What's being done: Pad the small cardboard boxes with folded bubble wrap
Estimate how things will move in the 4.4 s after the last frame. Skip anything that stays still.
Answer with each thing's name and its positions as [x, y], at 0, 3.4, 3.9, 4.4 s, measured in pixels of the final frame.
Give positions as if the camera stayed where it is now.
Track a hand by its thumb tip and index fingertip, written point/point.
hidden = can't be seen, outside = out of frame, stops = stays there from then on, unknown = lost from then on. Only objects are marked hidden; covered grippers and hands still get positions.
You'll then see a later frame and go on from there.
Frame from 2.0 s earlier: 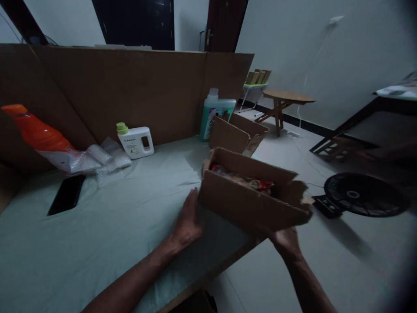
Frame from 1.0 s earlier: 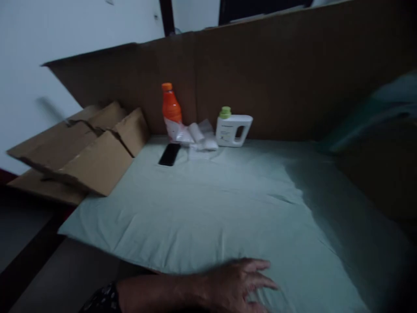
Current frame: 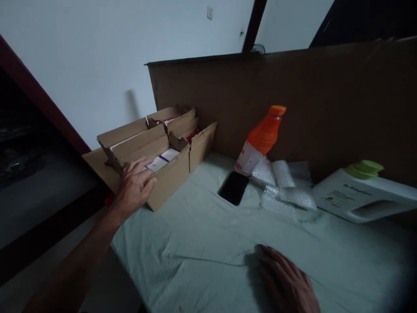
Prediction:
cardboard box with white and purple packs: [156, 172] hidden [324, 277] [326, 282]
bubble wrap sheet: [283, 175] [283, 175] [283, 175] [325, 192]
left hand: [154, 178]/[155, 178] [211, 276]/[207, 240] [267, 274]/[255, 240] [251, 260]/[247, 242]

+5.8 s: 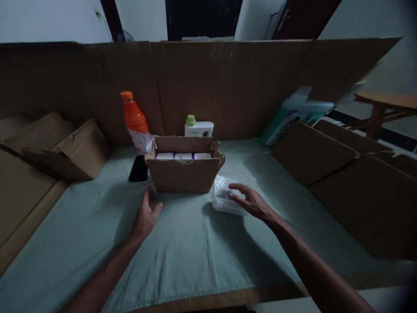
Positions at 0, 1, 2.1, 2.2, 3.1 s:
bubble wrap sheet: [227, 196] [212, 245] [179, 255] [181, 251] [178, 238]
right hand: [227, 193]/[225, 188] [220, 213]/[218, 211] [210, 264]/[201, 252] [218, 278]/[209, 268] [199, 282]/[191, 270]

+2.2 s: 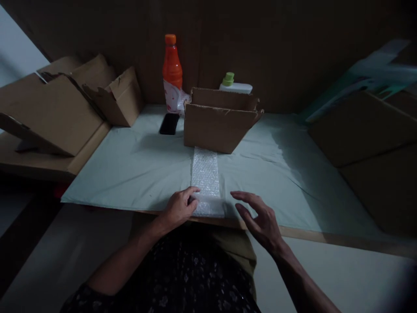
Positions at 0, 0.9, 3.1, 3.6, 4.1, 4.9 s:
bubble wrap sheet: [207, 183] [206, 177] hidden [212, 176] [202, 168] [204, 174]
left hand: [194, 200]/[200, 192] [195, 195]/[199, 188] [211, 126]/[219, 104] [212, 170]/[204, 162] [202, 166]/[200, 147] [182, 168]/[183, 163]
right hand: [236, 205]/[230, 197] [217, 207]/[213, 198] unknown

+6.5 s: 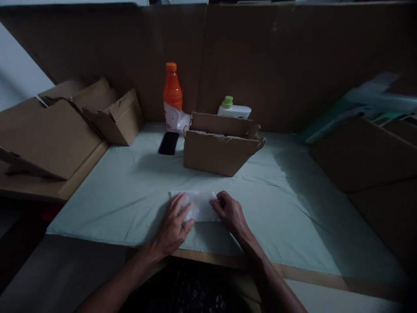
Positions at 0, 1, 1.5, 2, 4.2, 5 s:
bubble wrap sheet: [199, 206] [219, 125] [219, 141] [372, 161] stops
left hand: [189, 216]/[191, 199] [208, 113]/[209, 115] [210, 126]/[210, 124] [186, 133]/[177, 119] [314, 199]/[310, 186] [193, 181]/[197, 173]
right hand: [213, 200]/[216, 203] [258, 115]/[258, 116] [240, 133]/[241, 129] [270, 151]/[271, 142] [336, 192]/[336, 188] [210, 209]/[206, 194]

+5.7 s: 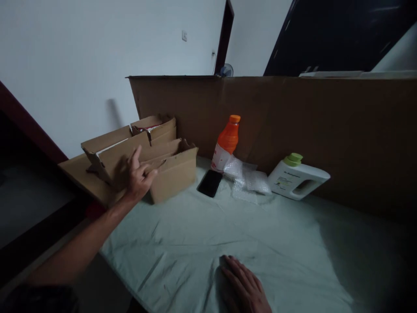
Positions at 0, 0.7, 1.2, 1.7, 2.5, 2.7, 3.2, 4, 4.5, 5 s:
cardboard box with red packet: [169, 171] [195, 224] [256, 232] [253, 232] [272, 225] [273, 220] [279, 227] stops
bubble wrap sheet: [257, 182] [257, 182] [257, 182] [305, 197] [368, 274] [360, 268] outside outside outside [252, 311]
flat bubble wrap strip: [251, 197] [251, 197] [268, 201] [291, 207] [364, 284] stops
left hand: [154, 170]/[154, 167] [158, 246]/[154, 235] [216, 240]/[212, 226] [216, 239]/[210, 239] [227, 236]/[218, 218] [230, 230]/[223, 218] [212, 245]/[207, 225] outside [204, 267]/[196, 274] outside/[241, 281]
right hand: [227, 291]/[218, 270] [222, 266]/[227, 235] [319, 247]/[304, 237] [307, 222]/[307, 210] [292, 265]/[288, 239] [343, 274]/[340, 256] outside outside outside [253, 310]/[242, 280]

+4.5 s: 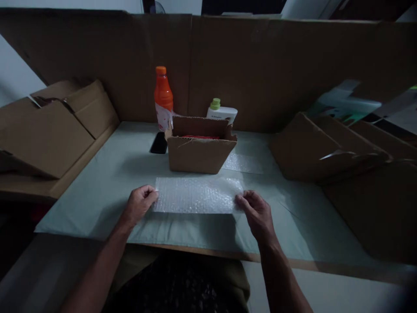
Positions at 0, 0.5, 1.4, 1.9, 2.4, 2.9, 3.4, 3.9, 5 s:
cardboard box with red packet: [199, 146] [199, 146] [199, 146] [199, 146] [199, 146] [199, 146] [201, 146] [191, 169] [398, 220]
bubble wrap sheet: [197, 196] [193, 200] [197, 205] [207, 114] [201, 135] [201, 137] [202, 135] [196, 164] outside
left hand: [160, 193]/[156, 200] [183, 210]/[187, 191] [168, 207]/[169, 198] [169, 121]/[179, 118] [174, 138]/[178, 140] [193, 132]/[198, 136] [175, 158]/[169, 146] [173, 186]/[166, 178] [305, 254]/[321, 237]
right hand: [235, 194]/[238, 198] [197, 203]/[190, 192] [226, 206]/[225, 201] [251, 119]/[245, 116] [229, 138]/[225, 139] [214, 136]/[209, 141] [221, 155]/[220, 149] [218, 189]/[219, 172] [356, 261]/[374, 254]

